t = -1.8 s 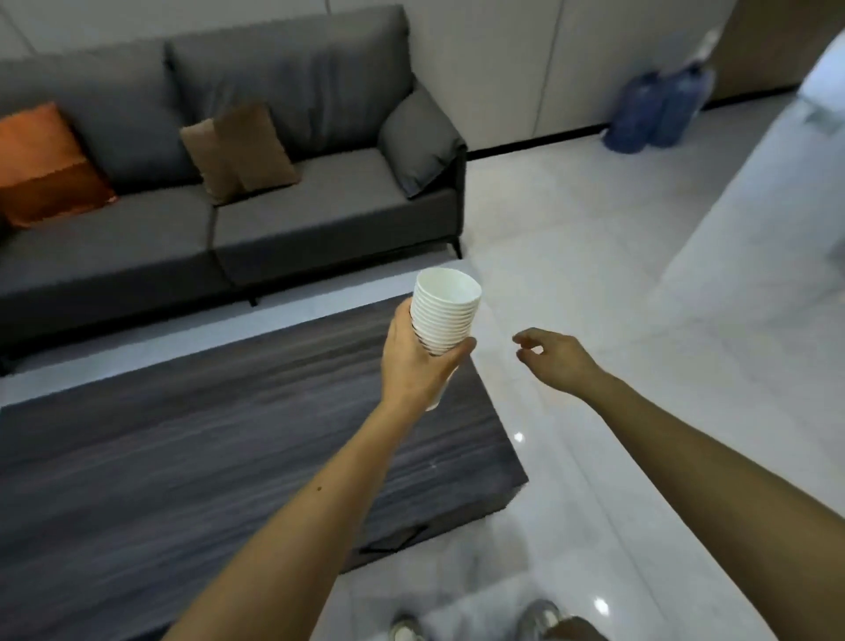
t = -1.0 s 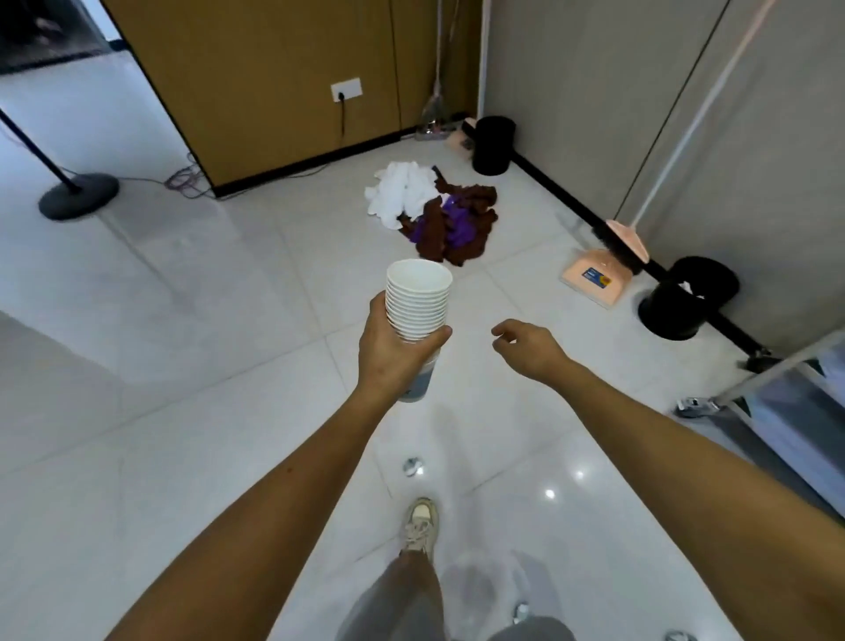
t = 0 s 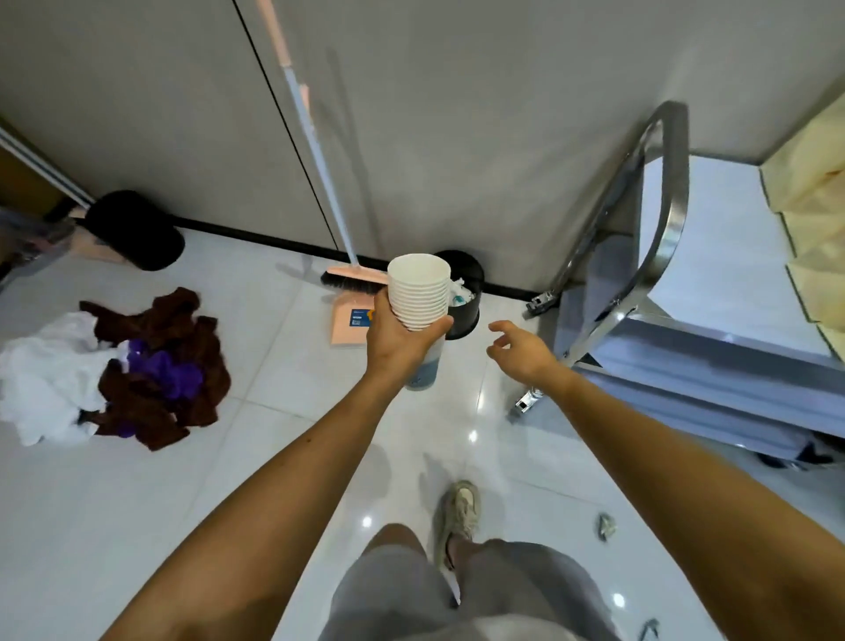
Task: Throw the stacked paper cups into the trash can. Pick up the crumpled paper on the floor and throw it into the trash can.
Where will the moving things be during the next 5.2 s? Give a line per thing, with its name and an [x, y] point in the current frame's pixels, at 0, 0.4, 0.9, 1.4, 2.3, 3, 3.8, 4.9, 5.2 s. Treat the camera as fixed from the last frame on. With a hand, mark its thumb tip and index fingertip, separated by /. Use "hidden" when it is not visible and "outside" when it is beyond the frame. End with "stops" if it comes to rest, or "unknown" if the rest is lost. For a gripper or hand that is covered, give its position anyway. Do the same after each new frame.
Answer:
stack of white paper cups: [420, 301] [441, 255] [464, 259] [466, 292] stops
flattened blue-white crumpled paper: [648, 630] [648, 630] [648, 630] [648, 630] [648, 630] [648, 630] [648, 630] outside outside
left hand: [451, 316]/[398, 282] [467, 200]/[428, 182] [477, 149]/[444, 133] [476, 172]/[472, 170] [518, 289]/[529, 294] [551, 630]/outside outside outside outside
right hand: [489, 346]/[488, 326] [492, 236]/[497, 221] [492, 187]/[498, 182] [504, 197]/[506, 198] [499, 322]/[512, 328] outside outside outside outside

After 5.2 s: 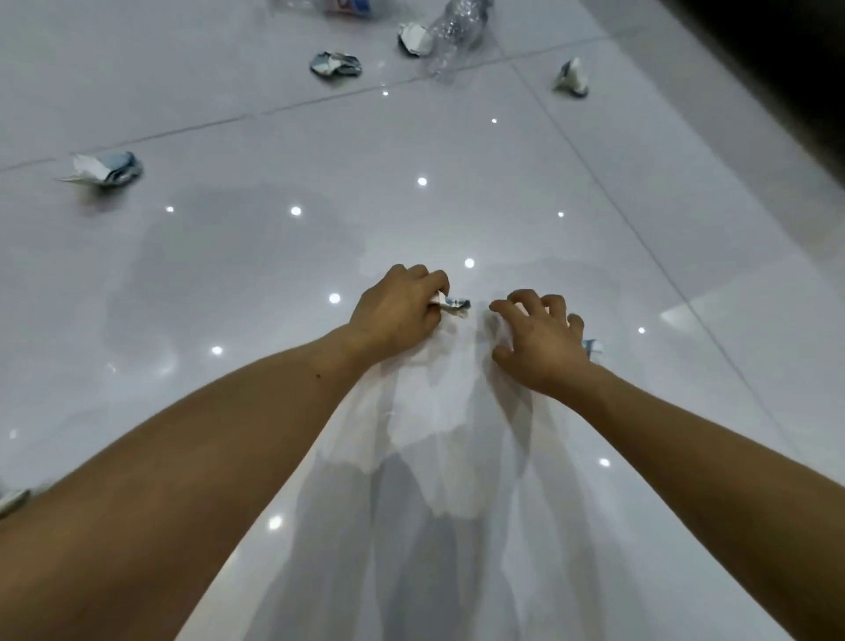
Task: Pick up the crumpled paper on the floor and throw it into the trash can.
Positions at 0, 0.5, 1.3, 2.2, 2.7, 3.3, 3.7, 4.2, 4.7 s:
flattened blue-white crumpled paper: [449, 303] [445, 296] outside hidden hidden hidden hidden hidden hidden
bluish crumpled paper ball: [589, 348] [499, 337] outside hidden hidden hidden hidden hidden hidden
green-white crumpled paper: [11, 500] [11, 500] [11, 500] [11, 500] [11, 500] [11, 500] [11, 500] [11, 500] outside
right hand: [497, 344]/[492, 299] [498, 340]/[489, 318] outside unknown

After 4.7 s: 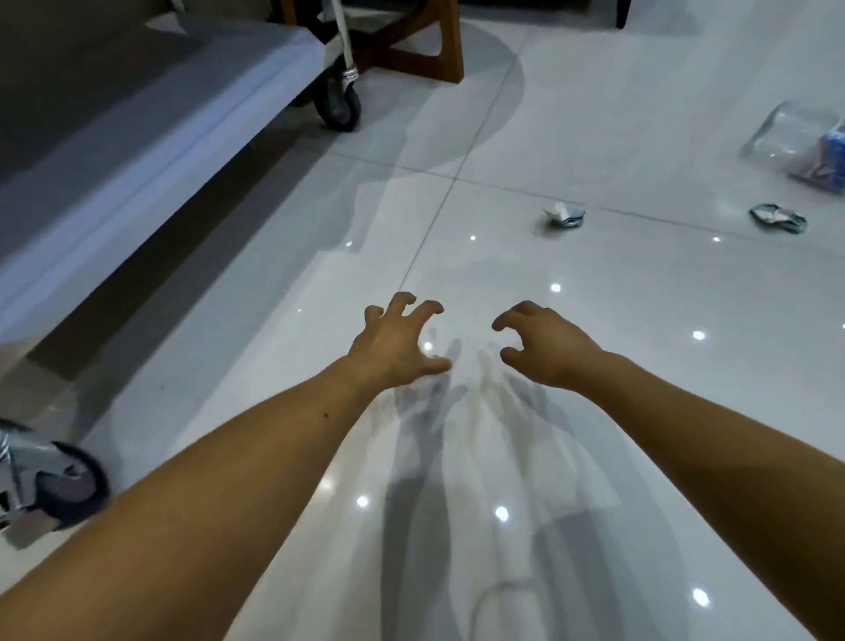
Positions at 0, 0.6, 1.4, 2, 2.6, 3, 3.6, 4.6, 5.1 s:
green-white crumpled paper: [447, 301] [497, 238] [479, 238] [374, 291] [175, 337] outside outside hidden hidden
pointed white-blue crumpled paper: [564, 215] [564, 215] [553, 215] [424, 247] [247, 264] outside outside hidden hidden
left hand: [449, 360]/[441, 308] [485, 243]/[493, 227] [480, 242]/[482, 230] [382, 293]/[385, 277] [178, 350]/[181, 324] outside outside outside outside
right hand: [501, 344]/[491, 319] [564, 226]/[572, 201] [554, 232]/[551, 196] [427, 256]/[412, 241] [259, 283]/[234, 256] outside outside outside outside

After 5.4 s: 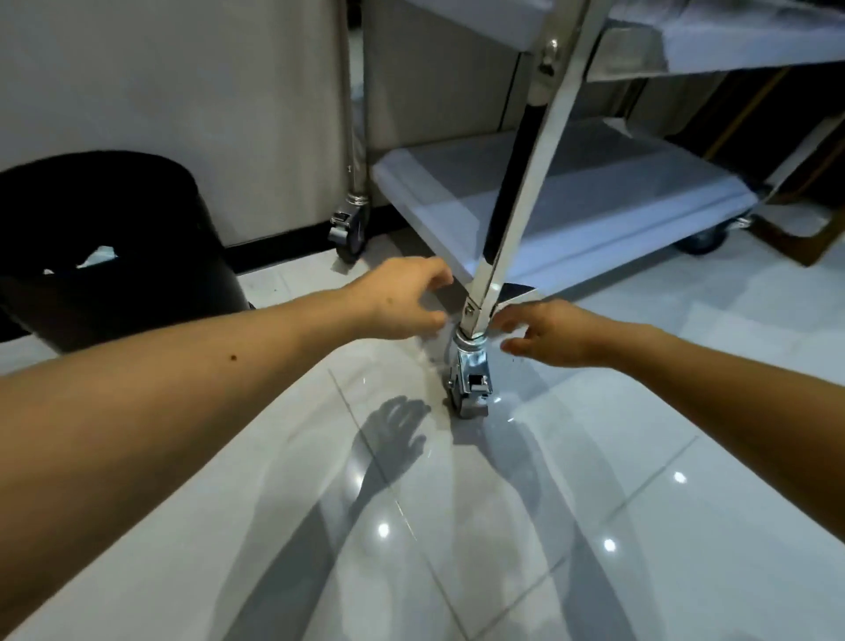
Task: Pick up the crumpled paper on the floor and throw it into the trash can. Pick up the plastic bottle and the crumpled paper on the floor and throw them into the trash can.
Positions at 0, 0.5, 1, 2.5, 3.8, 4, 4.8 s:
slim plastic bottle with white cap: hidden hidden outside outside outside outside [105, 253]
left hand: [448, 312]/[452, 275] outside outside outside outside outside outside/[30, 185]
right hand: [499, 344]/[485, 325] outside outside outside outside outside [151, 360]/[190, 233]

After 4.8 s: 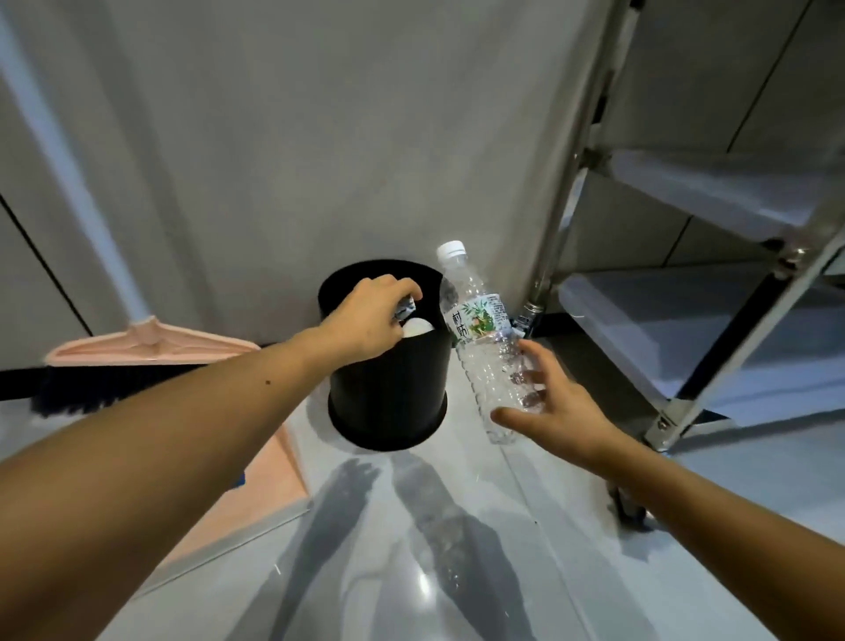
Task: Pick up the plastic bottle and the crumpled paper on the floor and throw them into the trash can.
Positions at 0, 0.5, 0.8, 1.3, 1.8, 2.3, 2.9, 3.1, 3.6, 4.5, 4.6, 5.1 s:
dark-patterned crumpled paper: [403, 309] [380, 319] [368, 324] hidden hidden hidden hidden hidden hidden hidden hidden hidden
slim plastic bottle with white cap: [483, 340] [447, 310] [410, 238] [364, 300] stops
left hand: [395, 319]/[417, 289] [388, 328]/[381, 284] [351, 323]/[348, 281] [439, 365]/[441, 317] outside unknown
right hand: [488, 409]/[512, 333] [436, 361]/[464, 300] [383, 285]/[434, 228] [493, 396]/[510, 323] outside unknown

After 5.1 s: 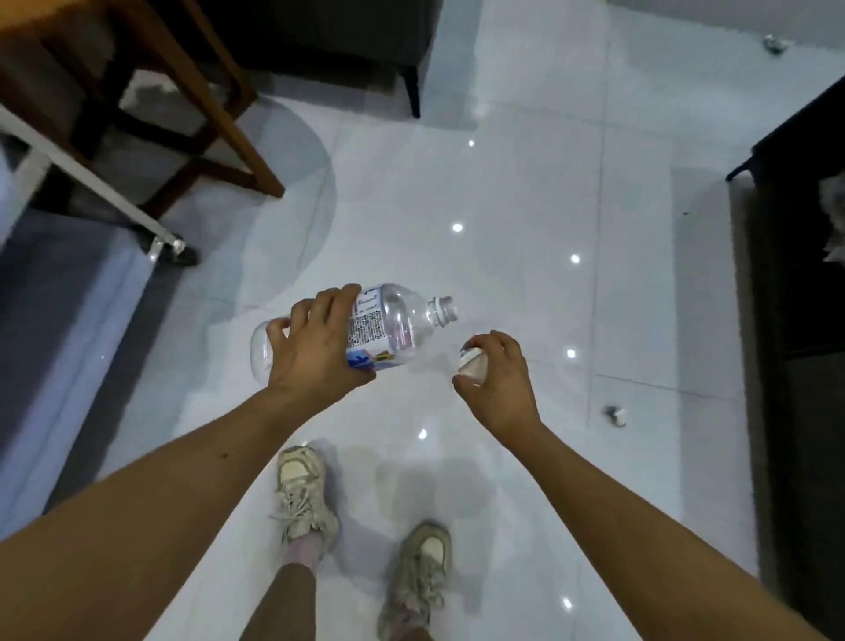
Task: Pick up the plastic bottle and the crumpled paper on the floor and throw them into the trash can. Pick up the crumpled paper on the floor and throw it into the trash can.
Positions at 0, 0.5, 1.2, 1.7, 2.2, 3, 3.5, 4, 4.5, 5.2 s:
round white crumpled paper: [473, 363] outside hidden hidden outside hidden hidden hidden hidden hidden
large plastic bottle with blue label: [357, 332] outside hidden hidden outside outside outside outside outside hidden
right hand: [460, 378]/[463, 347] outside unknown

